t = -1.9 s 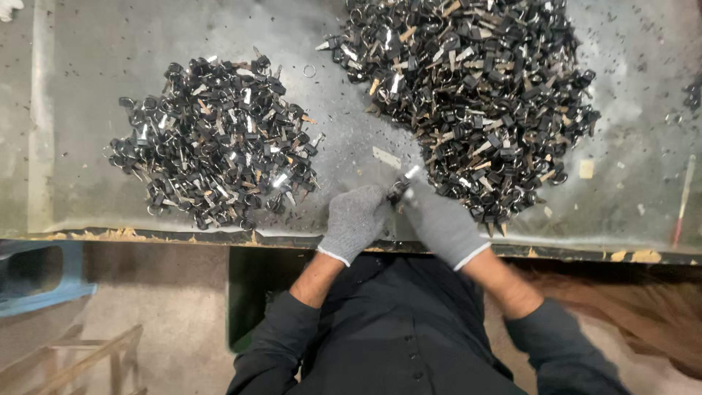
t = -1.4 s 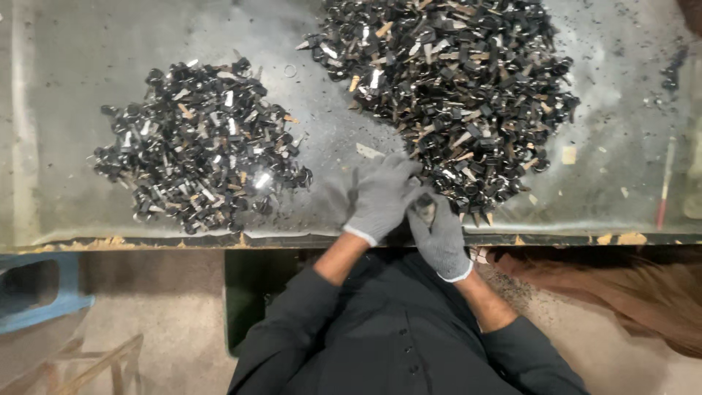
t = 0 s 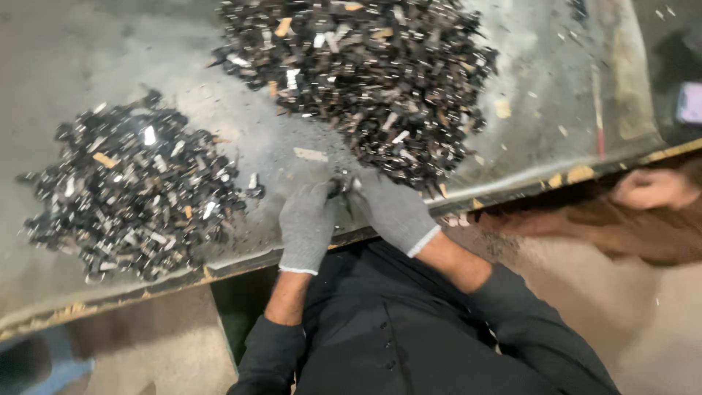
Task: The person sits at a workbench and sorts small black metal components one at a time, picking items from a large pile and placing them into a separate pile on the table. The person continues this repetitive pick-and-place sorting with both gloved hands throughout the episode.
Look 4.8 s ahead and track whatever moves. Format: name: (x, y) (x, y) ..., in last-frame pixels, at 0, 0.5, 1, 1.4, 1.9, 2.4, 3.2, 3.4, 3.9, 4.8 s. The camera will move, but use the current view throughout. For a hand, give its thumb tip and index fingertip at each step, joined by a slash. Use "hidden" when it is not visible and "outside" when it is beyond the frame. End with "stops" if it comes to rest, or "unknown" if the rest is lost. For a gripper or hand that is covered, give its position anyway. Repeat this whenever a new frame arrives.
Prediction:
left hand: (328, 198)/(330, 184) (331, 199)/(330, 194) (348, 133)/(333, 121) (350, 190)/(345, 174) (330, 194)/(326, 184) (334, 191)/(329, 181) (330, 194)/(328, 181) (330, 195)/(330, 188) (333, 196)/(329, 191) (327, 198)/(315, 177)
right hand: (357, 198)/(365, 174) (350, 192)/(359, 181) (352, 209)/(356, 186) (366, 215)/(364, 198) (346, 199)/(355, 184) (358, 195)/(357, 183) (354, 196)/(361, 179) (353, 193)/(358, 190) (352, 193)/(358, 183) (344, 189)/(351, 173)

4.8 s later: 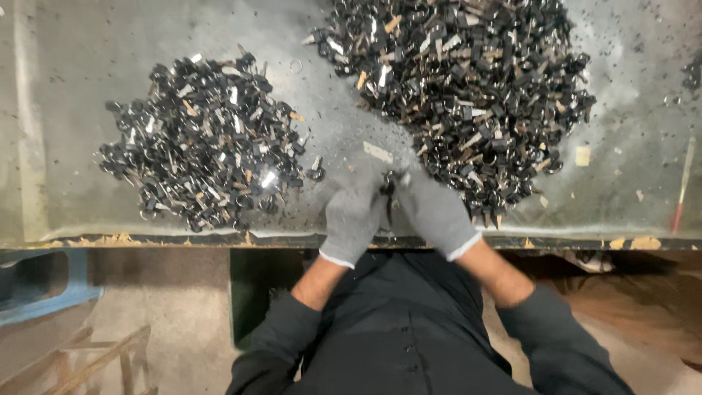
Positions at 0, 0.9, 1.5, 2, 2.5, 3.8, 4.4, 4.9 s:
small metal trimming blade: (404, 180) (399, 190) (405, 194) (410, 198) (412, 198) (395, 185) (389, 194) (392, 193)
left hand: (380, 198)/(375, 174) (383, 201)/(376, 202) (383, 206)/(377, 205) (398, 224)/(389, 216) (380, 186)/(382, 173) (373, 200)/(373, 185) (377, 206)/(374, 203) (379, 203)/(375, 201)
right hand: (400, 193)/(410, 179) (400, 204)/(409, 195) (401, 204)/(407, 192) (405, 213)/(410, 189) (408, 207)/(418, 185) (388, 201)/(391, 174) (389, 213)/(397, 199) (398, 203)/(407, 191)

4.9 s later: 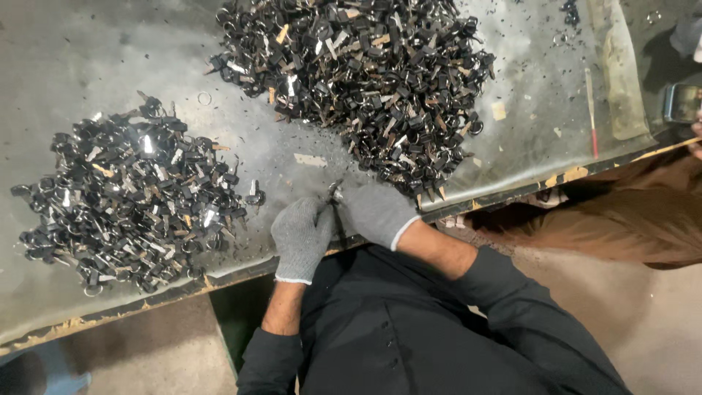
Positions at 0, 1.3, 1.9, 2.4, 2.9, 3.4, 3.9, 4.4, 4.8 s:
small metal trimming blade: (339, 195) (340, 195) (340, 195) (340, 195) (344, 200) (344, 198) (343, 197) (371, 191) (371, 201)
left hand: (328, 209)/(324, 208) (326, 209)/(321, 211) (327, 210)/(323, 210) (326, 210)/(322, 209) (328, 207)/(322, 210) (328, 214)/(326, 208) (332, 210)/(329, 208) (354, 146)/(346, 125) (335, 201)/(342, 189)
right hand: (347, 203)/(353, 189) (343, 205)/(347, 190) (344, 206)/(348, 195) (346, 209)/(353, 194) (347, 209)/(344, 183) (351, 212)/(354, 204) (347, 210)/(355, 191) (365, 204)/(365, 177) (354, 214)/(357, 182)

